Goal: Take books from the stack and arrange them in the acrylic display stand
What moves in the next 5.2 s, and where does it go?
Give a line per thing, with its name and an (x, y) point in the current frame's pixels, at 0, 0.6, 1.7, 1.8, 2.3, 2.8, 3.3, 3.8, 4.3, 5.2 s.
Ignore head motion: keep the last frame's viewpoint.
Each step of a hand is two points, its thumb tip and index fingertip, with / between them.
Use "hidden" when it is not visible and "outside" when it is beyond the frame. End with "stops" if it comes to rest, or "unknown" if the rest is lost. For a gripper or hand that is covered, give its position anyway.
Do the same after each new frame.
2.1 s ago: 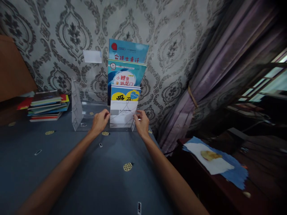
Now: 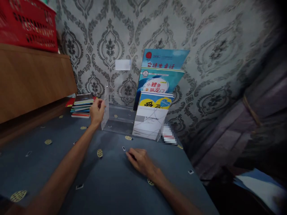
blue illustrated book with dark brown back cover: (83, 98) (85, 97) (84, 101) (84, 103) (84, 112) (85, 124) (83, 129) (82, 136) (85, 155) (126, 166)
left hand: (103, 101)/(104, 103) (89, 102)/(86, 98) (82, 109)/(87, 105) (83, 112)/(87, 109) (83, 122)/(87, 119) (79, 134)/(87, 130) (85, 124)/(85, 122) (85, 124)/(86, 123) (92, 138)/(94, 135) (121, 146)/(124, 140)
right hand: (127, 152)/(129, 159) (127, 151)/(129, 159) (127, 152)/(129, 158) (127, 151)/(128, 157) (127, 151)/(128, 158) (126, 151)/(127, 157) (126, 151)/(127, 157) (127, 151)/(128, 157) (127, 151)/(127, 157) (124, 158)/(121, 148)

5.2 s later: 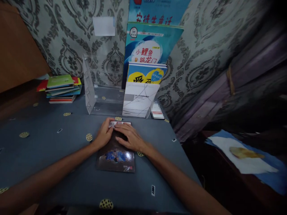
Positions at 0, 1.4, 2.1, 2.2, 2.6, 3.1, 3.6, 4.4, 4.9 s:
blue illustrated book with dark brown back cover: (117, 146) (123, 147) (138, 146) (138, 146) (137, 146) (146, 147) (145, 147) (146, 149) (147, 152)
left hand: (112, 127)/(115, 122) (118, 132)/(119, 126) (132, 132)/(135, 125) (132, 131)/(135, 124) (125, 123)/(128, 124) (129, 129)/(133, 125) (129, 128)/(132, 123) (129, 137)/(133, 125) (130, 147)/(134, 133)
right hand: (116, 138)/(112, 130) (131, 136)/(131, 125) (147, 129)/(145, 122) (148, 128)/(146, 123) (149, 128)/(146, 123) (152, 127)/(148, 122) (138, 134)/(136, 124) (155, 156)/(155, 140) (162, 177)/(159, 158)

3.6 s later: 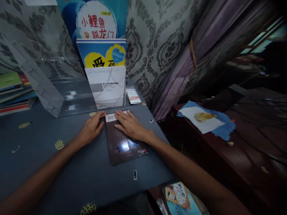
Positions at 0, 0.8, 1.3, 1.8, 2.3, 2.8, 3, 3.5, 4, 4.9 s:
blue illustrated book with dark brown back cover: (124, 136) (125, 138) (126, 141) (126, 142) (127, 142) (127, 142) (127, 142) (132, 142) (124, 134) (126, 138)
left hand: (104, 122)/(106, 116) (106, 131)/(110, 118) (108, 141)/(111, 125) (106, 179)/(119, 161) (105, 172)/(114, 157) (109, 152)/(125, 151) (116, 145)/(131, 147) (115, 145)/(128, 142) (112, 123)/(116, 122) (112, 135)/(112, 124)
right hand: (115, 125)/(113, 115) (134, 143)/(132, 127) (141, 159)/(137, 143) (146, 166)/(141, 150) (112, 196)/(108, 174) (144, 172)/(135, 159) (145, 172)/(139, 156) (155, 169)/(155, 149) (141, 140)/(136, 135) (112, 130)/(105, 121)

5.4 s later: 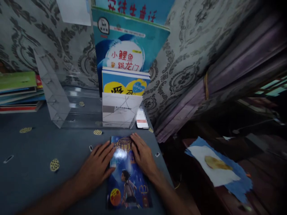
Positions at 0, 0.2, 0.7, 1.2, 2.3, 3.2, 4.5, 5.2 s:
blue illustrated book with dark brown back cover: (127, 171) (127, 168) (127, 167) (127, 170) (126, 163) (125, 162) (126, 164) (126, 162)
left hand: (114, 165)/(117, 149) (114, 166)/(117, 150) (114, 169)/(115, 150) (114, 170)/(115, 148) (107, 179)/(114, 146) (105, 156)/(111, 140) (108, 154)/(112, 141) (112, 153)/(115, 141)
right hand: (133, 144)/(128, 136) (133, 144)/(128, 135) (134, 142)/(128, 134) (142, 174)/(137, 158) (140, 192)/(137, 173) (105, 170)/(104, 149) (137, 155)/(134, 143) (135, 153)/(133, 144)

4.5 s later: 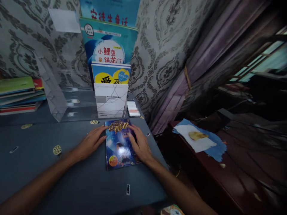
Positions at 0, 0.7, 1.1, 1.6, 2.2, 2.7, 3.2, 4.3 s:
blue illustrated book with dark brown back cover: (122, 143) (122, 143) (121, 142) (118, 142) (113, 145) (114, 144) (106, 149) (104, 147)
left hand: (105, 137)/(108, 127) (109, 136)/(110, 127) (108, 133)/(108, 125) (106, 131)/(109, 126) (101, 130)/(104, 128) (105, 130)/(106, 127) (108, 134)/(109, 127) (112, 125)/(115, 121)
right hand: (130, 134)/(127, 126) (129, 135)/(127, 129) (128, 135)/(126, 129) (124, 131)/(124, 128) (126, 137)/(121, 131) (126, 136)/(122, 132) (127, 135)/(124, 133) (129, 136)/(126, 134)

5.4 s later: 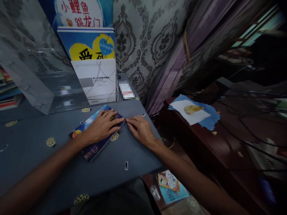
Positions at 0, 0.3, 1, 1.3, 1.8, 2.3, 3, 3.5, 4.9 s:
left hand: (119, 127)/(123, 119) (121, 127)/(124, 120) (111, 134)/(118, 130) (108, 141)/(116, 134) (90, 156)/(101, 151) (77, 169)/(89, 163) (75, 167)/(85, 159) (67, 147)/(76, 143) (93, 112)/(89, 116)
right hand: (127, 123)/(123, 121) (127, 124)/(124, 124) (122, 129)/(119, 126) (121, 131)/(118, 127) (121, 133)/(116, 129) (111, 146)/(105, 142) (96, 164)/(86, 163) (96, 165)/(86, 163) (118, 128)/(124, 127)

